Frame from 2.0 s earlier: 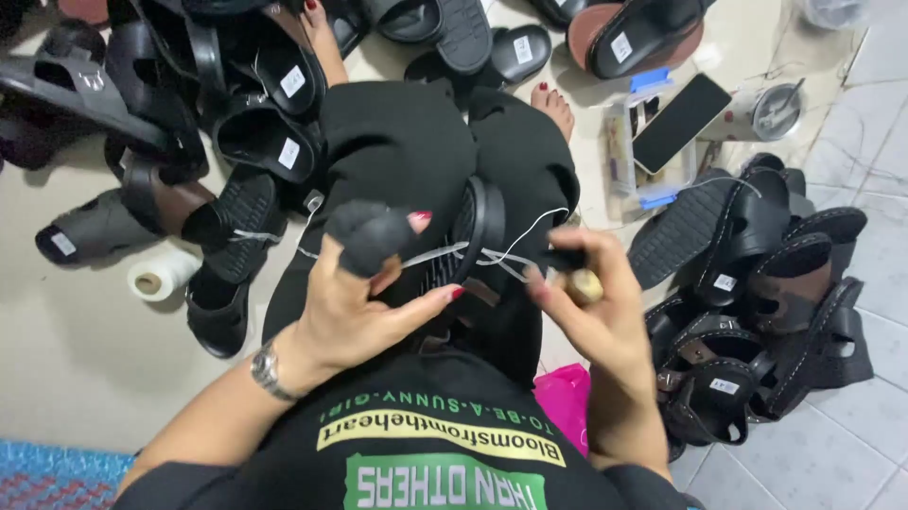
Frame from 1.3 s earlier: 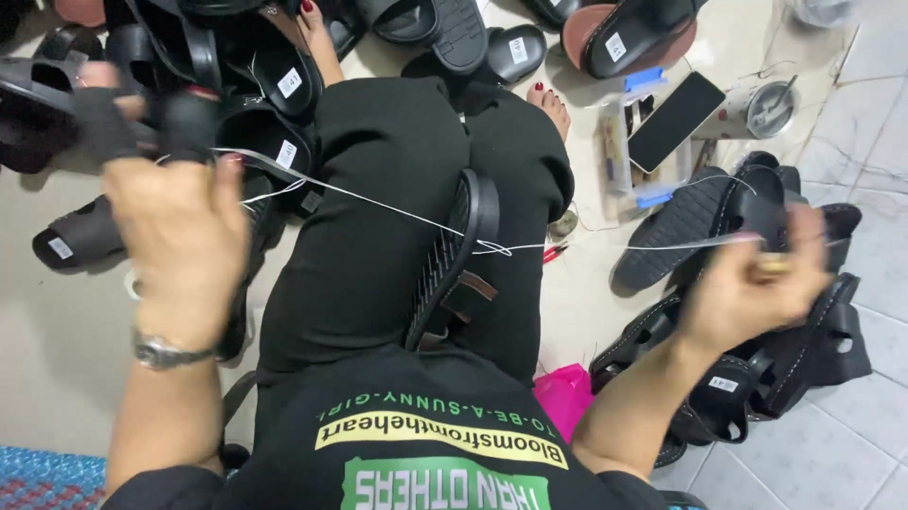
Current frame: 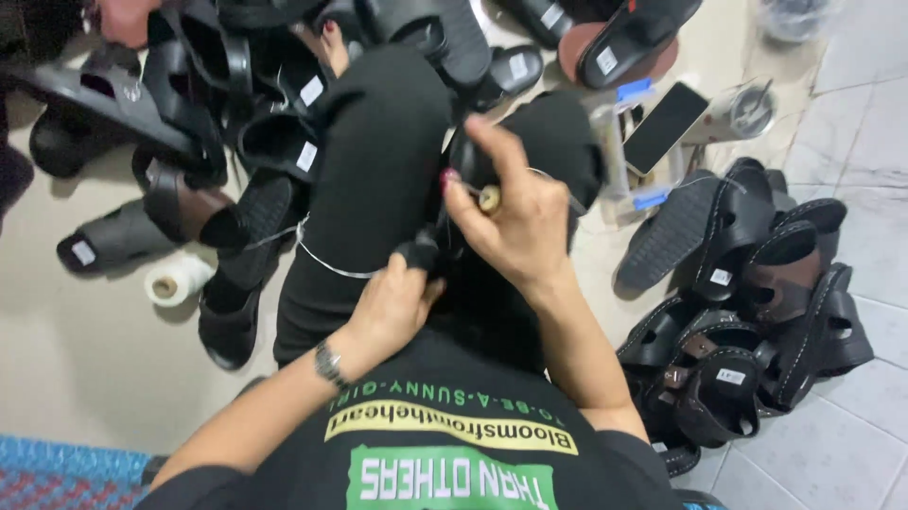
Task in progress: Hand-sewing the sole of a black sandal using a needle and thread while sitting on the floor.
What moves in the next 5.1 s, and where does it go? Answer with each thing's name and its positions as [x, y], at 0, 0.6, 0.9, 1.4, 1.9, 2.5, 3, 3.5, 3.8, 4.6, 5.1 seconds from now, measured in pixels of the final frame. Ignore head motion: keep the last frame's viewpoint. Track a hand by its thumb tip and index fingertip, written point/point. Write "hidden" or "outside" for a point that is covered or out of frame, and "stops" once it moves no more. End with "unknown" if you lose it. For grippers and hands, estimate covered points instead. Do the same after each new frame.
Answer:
black sandal with brown strap: [454, 213] [463, 215] [465, 222] [465, 210] [474, 194] [476, 206] [476, 214] [460, 210] [469, 214] [461, 192] [472, 209]
wooden-handled sewing awl: [490, 198] [538, 239] [536, 243] [521, 235] [509, 229] [570, 290] [543, 282] [852, 311] [558, 274] [505, 203] [676, 254]
white sewing thread: [348, 272] [478, 236] [474, 244] [438, 236] [463, 222] [494, 249] [500, 241] [474, 231] [480, 243] [359, 244] [468, 242]
left hand: [434, 288]/[422, 276] [440, 275]/[453, 147] [450, 262]/[464, 169] [456, 257]/[445, 177] [455, 253]/[456, 229] [487, 261]/[466, 201] [472, 270]/[472, 179] [240, 151]/[212, 166] [440, 308]/[417, 317] [461, 247]/[439, 259] [209, 145]/[174, 150]
right hand: [456, 186]/[481, 123] [528, 252]/[497, 216] [531, 256]/[492, 225] [508, 254]/[489, 213] [512, 229]/[500, 219] [515, 299]/[519, 289] [539, 278]/[520, 252] [812, 265]/[832, 258] [513, 270]/[511, 263] [457, 193]/[492, 183] [644, 257]/[657, 217]

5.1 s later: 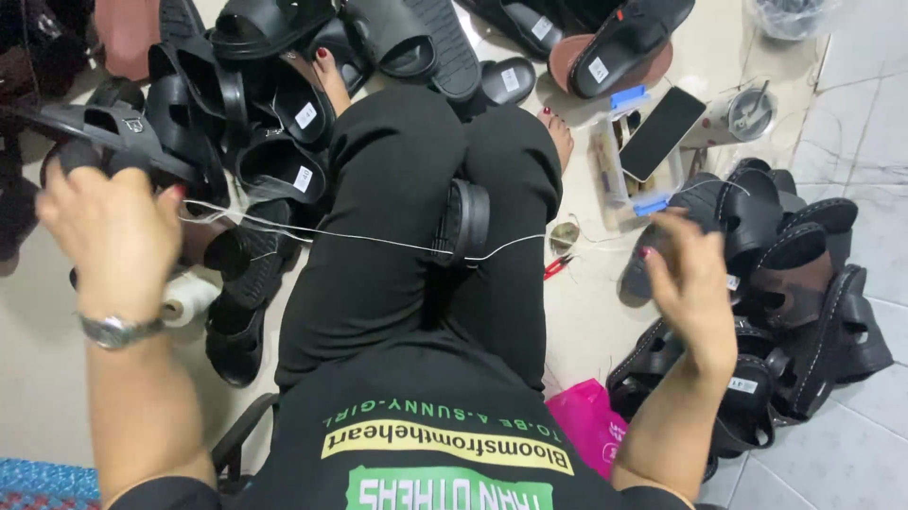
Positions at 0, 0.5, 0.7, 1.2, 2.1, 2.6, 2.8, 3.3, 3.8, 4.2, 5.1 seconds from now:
black sandal with brown strap: [463, 224] [456, 242] [453, 245] [453, 224] [457, 208] [460, 207] [462, 225] [458, 218] [455, 227] [440, 218] [460, 229]
wooden-handled sewing awl: [672, 258] [517, 269] [519, 279] [492, 255] [494, 241] [525, 284] [548, 315] [530, 302] [516, 317] [775, 293] [506, 291]
white sewing thread: [461, 256] [462, 269] [457, 271] [425, 263] [443, 239] [474, 249] [480, 263] [470, 265] [472, 279] [444, 259] [447, 277]
left hand: [201, 176]/[167, 183] [439, 287]/[448, 205] [442, 290]/[449, 211] [399, 281]/[401, 267] [412, 269]/[426, 245] [453, 257]/[420, 216] [457, 265]/[453, 196] [445, 270]/[452, 208] [464, 275]/[439, 254] [256, 212]/[243, 212] [402, 350]/[350, 362]
right hand: [641, 262]/[650, 221] [517, 285]/[480, 252] [520, 297]/[477, 260] [492, 259]/[478, 235] [495, 246]/[486, 227] [555, 321]/[509, 267] [521, 317]/[509, 287] [490, 307]/[488, 300] [514, 304]/[497, 283] [758, 268]/[756, 260] [528, 228]/[533, 235]

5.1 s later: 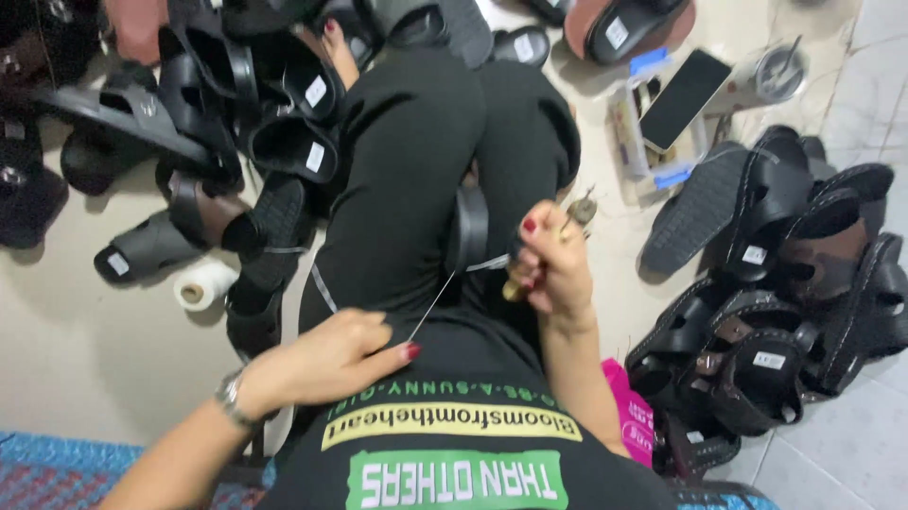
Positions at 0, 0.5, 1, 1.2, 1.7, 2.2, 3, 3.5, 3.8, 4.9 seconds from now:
wooden-handled sewing awl: [515, 286] [524, 275] [492, 271] [492, 269] [488, 262] [538, 289] [523, 303] [839, 309] [553, 294] [524, 270]
white sewing thread: [454, 273] [472, 266] [480, 234] [435, 268] [445, 251] [475, 265] [472, 267] stops
left hand: [409, 348]/[358, 360] [432, 296]/[433, 191] [447, 281]/[456, 211] [421, 276]/[404, 264] [453, 270]/[428, 258] [467, 260]/[442, 234] [415, 267]/[410, 234] [276, 240]/[237, 228] [421, 324]/[425, 323] [452, 287]/[450, 217]
right hand: [538, 221]/[543, 228] [518, 289]/[485, 257] [494, 281]/[463, 250] [492, 279]/[482, 254] [488, 268]/[471, 252] [489, 305]/[493, 300] [494, 277]/[492, 273] [723, 253]/[729, 231] [511, 301]/[507, 294] [517, 289]/[482, 253]

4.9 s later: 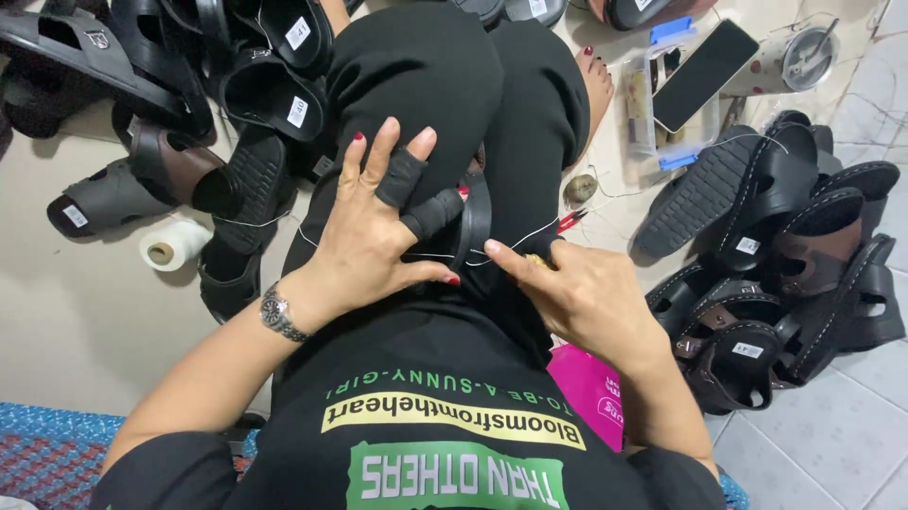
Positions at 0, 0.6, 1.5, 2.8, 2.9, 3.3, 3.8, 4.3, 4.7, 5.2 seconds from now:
black sandal with brown strap: [472, 220] [471, 219] [457, 212] [462, 209] [461, 213] [464, 213] [461, 217] [462, 223] [462, 217] [453, 209]
wooden-handled sewing awl: [535, 261] [500, 258] [540, 297] [518, 285] [529, 291] [575, 221] [523, 268] [497, 263] [489, 256] [556, 306]
white sewing thread: [475, 255] [439, 274] [447, 246] [462, 257] [461, 262] [477, 251] [462, 261] [484, 242] [443, 264] [459, 258]
left hand: [455, 271]/[459, 197] [414, 293]/[416, 280] [412, 287]/[392, 204] [405, 266]/[377, 258] [405, 299]/[371, 311] [414, 319]/[365, 322] [378, 268]/[368, 175] [447, 279]/[456, 212] [409, 310]/[423, 291] [457, 276]/[420, 225]
right hand: [525, 279]/[492, 240] [501, 267]/[498, 242] [497, 299]/[499, 277] [512, 285]/[507, 251] [494, 286]/[488, 270] [537, 209]/[540, 214] [517, 284]/[485, 246] [501, 288]/[469, 247] [488, 276]/[485, 255] [555, 323]/[521, 286]

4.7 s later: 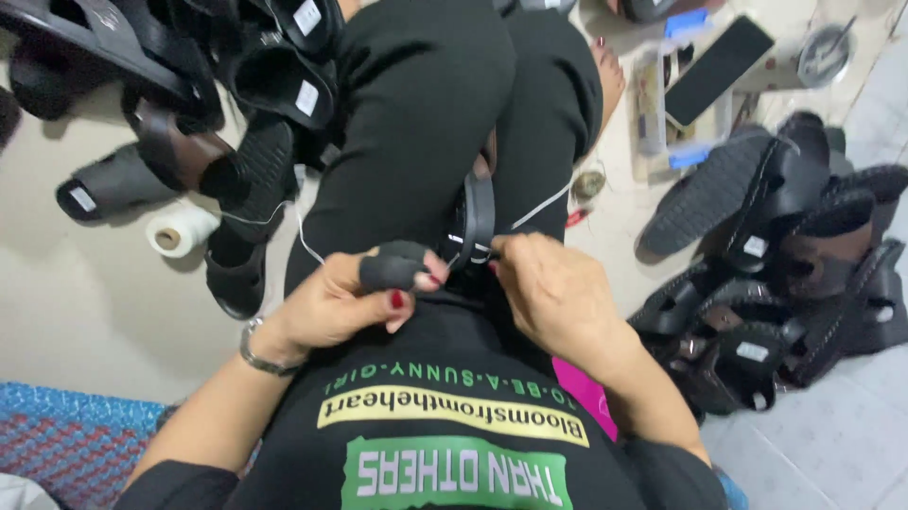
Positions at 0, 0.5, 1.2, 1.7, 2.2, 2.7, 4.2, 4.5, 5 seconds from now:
black sandal with brown strap: [474, 213] [465, 204] [457, 216] [472, 207] [473, 211] [483, 207] [473, 184] [481, 190] [486, 183]
wooden-handled sewing awl: [499, 254] [567, 307] [569, 290] [548, 274] [490, 298] [790, 293] [624, 266] [536, 269] [536, 260]
white sewing thread: [454, 261] [470, 254] [451, 270] [480, 274] [466, 263] [472, 265] [448, 262] [458, 270] [468, 254]
left hand: [417, 306]/[431, 287] [467, 273]/[430, 220] [385, 273]/[365, 229] [470, 280]/[462, 228] [406, 262]/[403, 222] [240, 205]/[225, 167] [260, 216]/[265, 213] [395, 277]/[383, 167] [459, 269]/[473, 189]
right hand: [498, 274]/[496, 252] [565, 325]/[532, 285] [526, 304]/[526, 275] [516, 305]/[516, 267] [495, 275]/[479, 265] [758, 257]/[765, 231] [585, 263]/[592, 248] [539, 294]/[523, 252] [525, 275]/[497, 238]

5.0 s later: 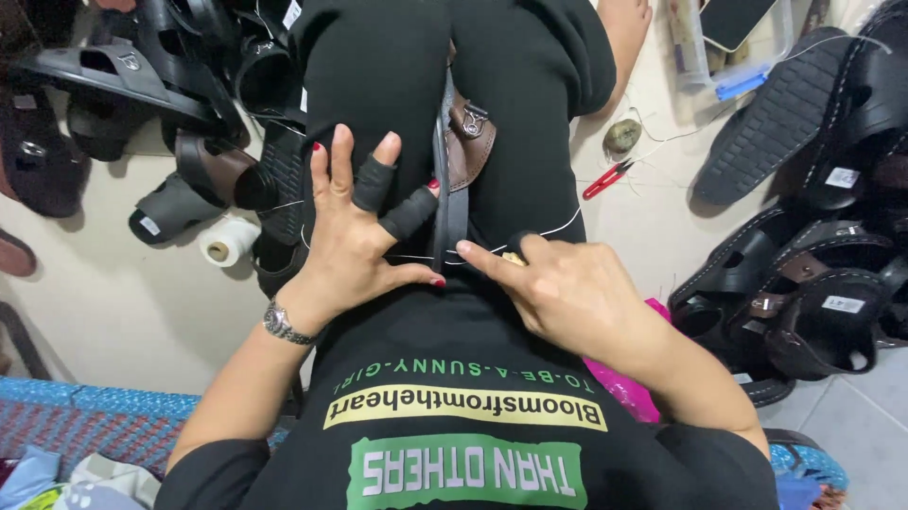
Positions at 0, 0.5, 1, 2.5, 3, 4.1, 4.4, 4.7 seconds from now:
black sandal with brown strap: [457, 177] [448, 191] [445, 187] [438, 185] [449, 172] [474, 174] [477, 181] [468, 177]
wooden-handled sewing awl: [512, 259] [477, 266] [478, 275] outside [549, 246] [534, 240] [524, 243] [492, 258]
white sewing thread: [448, 258] [415, 292] [434, 266] [426, 267] [444, 268] [483, 236] stops
left hand: [445, 273]/[440, 188] [389, 314]/[391, 306] [453, 279]/[408, 283] [199, 223]/[166, 242] [409, 298]/[426, 268] [456, 279]/[453, 190] [466, 279]/[461, 191] [457, 274]/[437, 197]
right hand: [503, 277]/[465, 241] [476, 275]/[472, 254] [489, 282]/[455, 265] [877, 205]/[891, 211] [518, 271]/[510, 274] [523, 257]/[492, 231] [529, 268]/[486, 237] [491, 271]/[470, 238]

